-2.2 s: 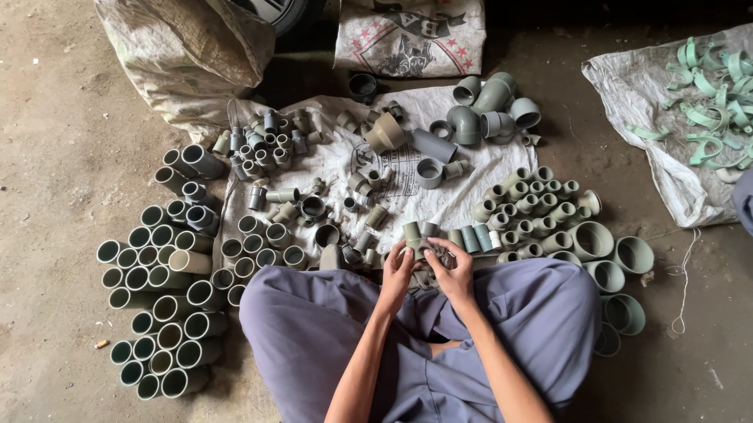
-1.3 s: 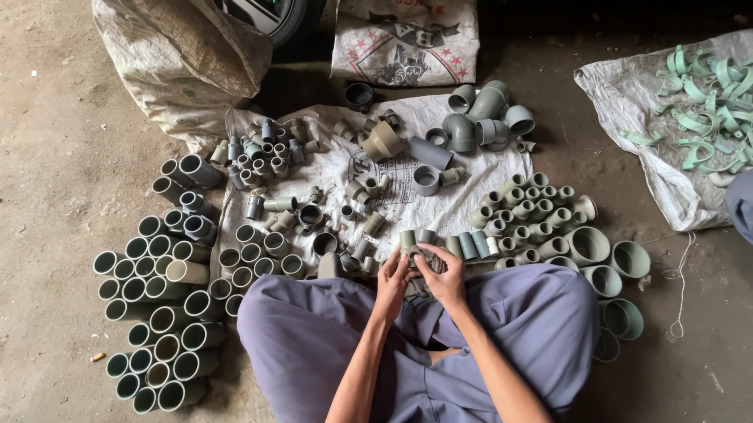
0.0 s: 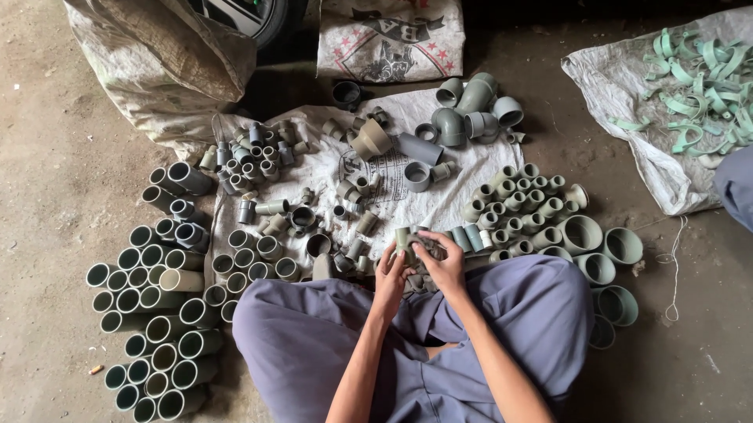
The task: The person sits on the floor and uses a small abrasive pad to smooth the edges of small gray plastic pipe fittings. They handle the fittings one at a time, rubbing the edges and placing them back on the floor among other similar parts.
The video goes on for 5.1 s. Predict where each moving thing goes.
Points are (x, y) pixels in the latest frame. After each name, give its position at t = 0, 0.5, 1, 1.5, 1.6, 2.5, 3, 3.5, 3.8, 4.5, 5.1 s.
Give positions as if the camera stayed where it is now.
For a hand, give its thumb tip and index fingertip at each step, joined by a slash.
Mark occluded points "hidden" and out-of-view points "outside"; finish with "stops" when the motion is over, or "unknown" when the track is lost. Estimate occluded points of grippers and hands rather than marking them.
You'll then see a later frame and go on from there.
gray-green plastic pipe coupling: (404, 243) (415, 242) (399, 246) (400, 251) (403, 255) (403, 244) (401, 247) (408, 248) (374, 239) (383, 242) (389, 243)
crumpled gray-brown abrasive cloth: (427, 249) (442, 241) (428, 249) (423, 255) (424, 253) (436, 242) (426, 253) (427, 249) (435, 244) (415, 258) (419, 260)
left hand: (403, 251)/(400, 238) (417, 257)/(412, 244) (409, 253)/(389, 243) (412, 259)/(392, 247) (413, 260)/(396, 247) (396, 250)/(400, 243) (387, 253)/(410, 261) (402, 255)/(405, 248) (370, 247)/(384, 240) (388, 248)/(383, 234) (392, 251)/(394, 241)
right hand: (413, 243)/(419, 230) (429, 231)/(436, 221) (414, 245)/(418, 232) (406, 250)/(410, 239) (410, 247)/(413, 236) (426, 234)/(433, 225) (413, 246)/(417, 234) (413, 240)/(417, 230) (427, 242)/(430, 230) (408, 253)/(412, 243) (408, 251)/(412, 246)

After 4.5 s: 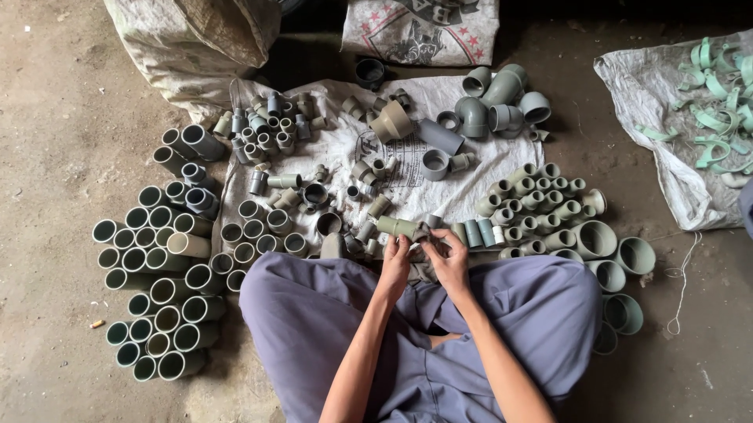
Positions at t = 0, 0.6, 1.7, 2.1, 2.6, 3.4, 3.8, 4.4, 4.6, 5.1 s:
crumpled gray-brown abrasive cloth: (431, 247) (433, 249) (424, 260) (432, 252) (417, 258) (431, 257) (424, 258) (431, 252) stops
left hand: (403, 234)/(398, 219) (405, 238)/(407, 228) (413, 239)/(412, 239) (414, 235)/(413, 239) (411, 238)/(404, 241) (413, 237)/(411, 230) (415, 234)/(408, 245) (407, 235)/(408, 223) (408, 236)/(398, 214) (418, 246)/(412, 220)
right hand: (424, 241)/(429, 232) (424, 239)/(428, 235) (419, 252)/(423, 243) (419, 249)/(429, 236) (416, 259)/(416, 253) (425, 244)/(425, 244) (415, 254)/(423, 250) (420, 246)/(428, 240) (418, 249)/(430, 246) (423, 247)/(438, 235)

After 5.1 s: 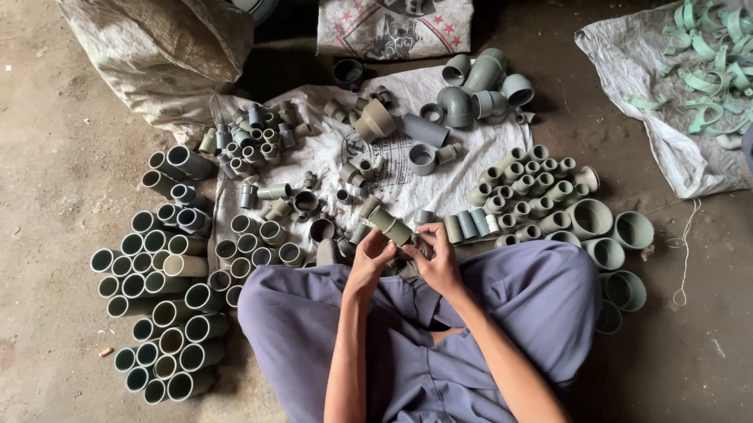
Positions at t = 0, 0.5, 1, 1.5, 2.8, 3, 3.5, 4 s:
right hand: (405, 246)/(419, 232) (401, 252)/(409, 254) (406, 252)/(415, 238) (406, 250)/(413, 246) stops

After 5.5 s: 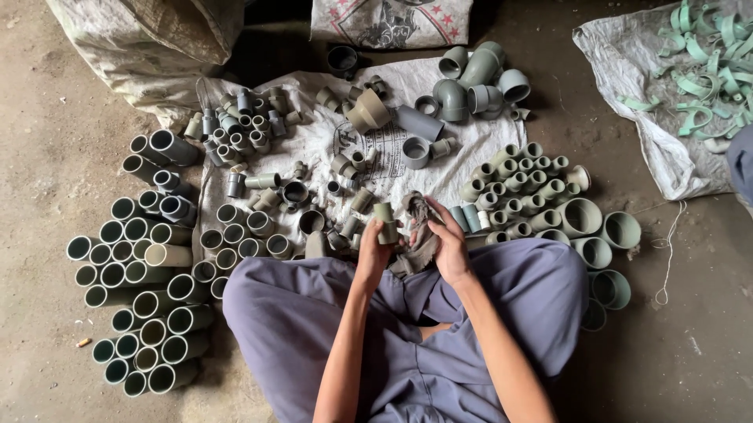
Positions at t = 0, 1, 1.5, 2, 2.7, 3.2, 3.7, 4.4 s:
crumpled gray-brown abrasive cloth: (418, 235) (421, 244) (414, 240) (416, 258) (411, 248) stops
left hand: (381, 220)/(393, 216) (388, 229)/(381, 220) (383, 228)/(371, 217) (398, 239)/(381, 221) (392, 231)/(378, 221) (385, 227)/(376, 219) (394, 233)/(380, 221) (394, 236)/(378, 221)
right hand: (430, 219)/(427, 198) (417, 234)/(427, 226) (403, 237)/(409, 221) (410, 235)/(411, 238) (406, 245)/(407, 228) (406, 241)/(405, 225) (409, 244)/(410, 231) (406, 243)/(411, 232)

